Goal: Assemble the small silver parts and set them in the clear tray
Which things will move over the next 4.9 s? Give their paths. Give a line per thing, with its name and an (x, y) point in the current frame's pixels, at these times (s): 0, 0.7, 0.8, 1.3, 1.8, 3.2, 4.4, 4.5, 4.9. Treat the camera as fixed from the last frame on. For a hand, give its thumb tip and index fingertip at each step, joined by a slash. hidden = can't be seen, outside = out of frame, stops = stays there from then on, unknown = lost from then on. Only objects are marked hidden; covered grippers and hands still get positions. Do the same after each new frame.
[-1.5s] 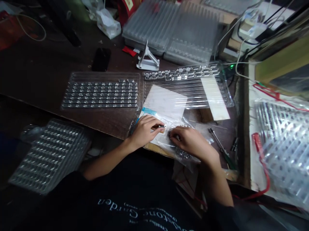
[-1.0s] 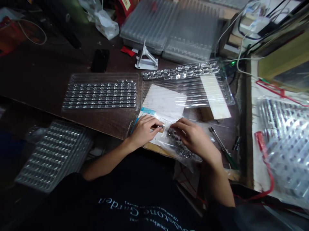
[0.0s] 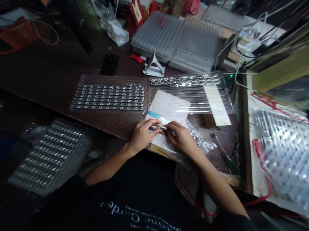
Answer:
small silver metal link: (160, 128) (143, 82) (143, 82) hidden hidden hidden hidden hidden hidden
left hand: (162, 129)/(162, 123) (142, 83)/(143, 81) (140, 83)/(141, 82) (136, 84)/(136, 85) (174, 86)/(174, 83) (162, 128)/(161, 128) (167, 130)/(165, 130) (167, 130)/(165, 130) (163, 126)/(161, 121)
right hand: (166, 129)/(162, 129) (172, 129)/(166, 126) (176, 129)/(170, 126) (182, 141)/(179, 138) (183, 138)/(179, 140) (170, 130)/(166, 129) (179, 132)/(173, 131) (181, 129)/(176, 129) (169, 130)/(163, 129)

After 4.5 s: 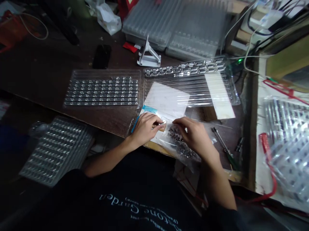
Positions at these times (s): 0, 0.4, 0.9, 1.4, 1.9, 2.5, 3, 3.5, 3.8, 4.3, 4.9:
small silver metal link: (162, 123) (154, 121) (132, 73) hidden hidden hidden hidden hidden hidden hidden hidden
small silver metal link: hidden hidden hidden hidden hidden (157, 117) (158, 124) (155, 121) (154, 122) (153, 123) (164, 126)
left hand: (163, 125)/(161, 125) (157, 122)/(155, 116) (130, 76)/(131, 74) (130, 76)/(131, 76) (178, 73)/(178, 73) (156, 118)/(157, 117) (156, 124)/(157, 124) (152, 120)/(153, 121) (152, 123)/(154, 121) (153, 121)/(153, 120) (164, 126)/(164, 126)
right hand: (177, 124)/(172, 124) (164, 125)/(158, 124) (164, 126)/(155, 120) (176, 134)/(173, 133) (177, 133)/(172, 133) (172, 130)/(171, 131) (173, 131)/(173, 131) (170, 129)/(170, 131) (162, 125)/(157, 124) (160, 127)/(155, 125) (173, 135)/(172, 135)

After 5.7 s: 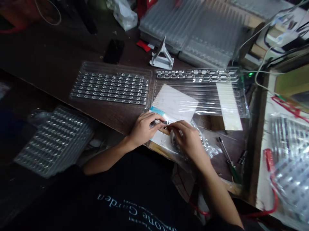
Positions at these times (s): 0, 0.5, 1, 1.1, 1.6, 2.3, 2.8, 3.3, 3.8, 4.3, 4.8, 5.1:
small silver metal link: (164, 123) (145, 86) (144, 75) (145, 76) hidden hidden hidden hidden hidden hidden hidden hidden
left hand: (164, 123)/(165, 121) (142, 87)/(146, 86) (143, 75)/(143, 76) (143, 74)/(144, 74) (198, 80)/(198, 78) (161, 123)/(162, 124) (163, 126)/(163, 127) (160, 122)/(161, 122) (159, 124)/(161, 123) (162, 122)/(162, 121) (170, 129)/(169, 128) (171, 128)/(170, 129)
right hand: (173, 127)/(167, 125) (169, 131)/(159, 126) (183, 133)/(179, 131) (182, 138)/(179, 134) (181, 141)/(177, 140) (176, 138)/(175, 139) (174, 138)/(174, 140) (175, 139)/(173, 139) (172, 130)/(166, 130) (169, 131)/(162, 127) (185, 131)/(177, 128) (188, 127)/(181, 126)

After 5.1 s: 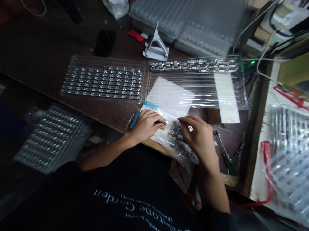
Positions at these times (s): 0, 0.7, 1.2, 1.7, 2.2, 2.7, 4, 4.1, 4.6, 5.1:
small silver metal link: (165, 123) (142, 62) hidden hidden hidden hidden hidden hidden hidden hidden
small silver metal link: hidden hidden hidden hidden (198, 81) (158, 122) (160, 121) (160, 121) (159, 121) (152, 119)
left hand: (165, 123)/(164, 124) (140, 62)/(140, 61) (135, 68)/(134, 69) (193, 65)/(195, 65) (196, 82)/(199, 81) (158, 121)/(158, 120) (158, 120)/(158, 120) (159, 121)/(158, 120) (158, 121)/(158, 121) (152, 119)/(153, 117)
right hand: (183, 121)/(176, 120) (164, 125)/(155, 120) (182, 135)/(177, 136) (179, 133)/(177, 136) (179, 136)/(175, 136) (175, 128)/(166, 126) (166, 118)/(164, 118) (166, 119)/(165, 119) (167, 121)/(162, 121) (160, 126)/(153, 123)

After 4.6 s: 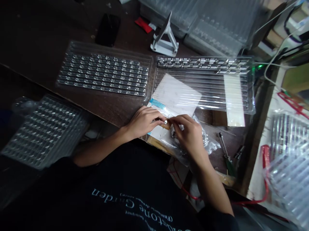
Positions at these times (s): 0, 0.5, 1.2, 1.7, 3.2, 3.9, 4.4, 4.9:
small silver metal link: (165, 121) (157, 118) (164, 117) (172, 122) (142, 64) hidden hidden hidden
small silver metal link: hidden hidden hidden hidden hidden hidden (175, 114) (166, 121)
left hand: (163, 121)/(163, 121) (157, 119)/(158, 117) (166, 118)/(164, 117) (172, 125)/(170, 124) (140, 61)/(140, 64) (225, 70)/(225, 68) (174, 112)/(175, 113) (164, 122)/(167, 121)
right hand: (174, 121)/(168, 121) (166, 126)/(158, 123) (183, 125)/(179, 125) (180, 128)/(176, 126) (185, 135)/(180, 133) (185, 134)/(180, 134) (193, 127)/(183, 126) (182, 127)/(174, 127)

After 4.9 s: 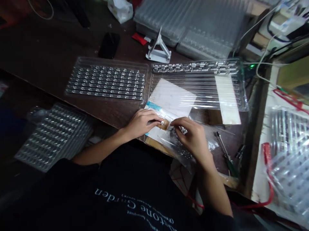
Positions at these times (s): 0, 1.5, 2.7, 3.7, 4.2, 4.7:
small silver metal link: (162, 123) (167, 124) (140, 82) (141, 73) hidden hidden
left hand: (161, 123)/(163, 123) (167, 125)/(167, 124) (139, 83)/(141, 82) (141, 71)/(140, 72) (201, 65)/(201, 65) (222, 73)/(227, 72)
right hand: (177, 127)/(169, 127) (175, 132)/(173, 132) (166, 126)/(156, 123) (181, 135)/(177, 133) (178, 135)/(174, 136) (182, 129)/(172, 127)

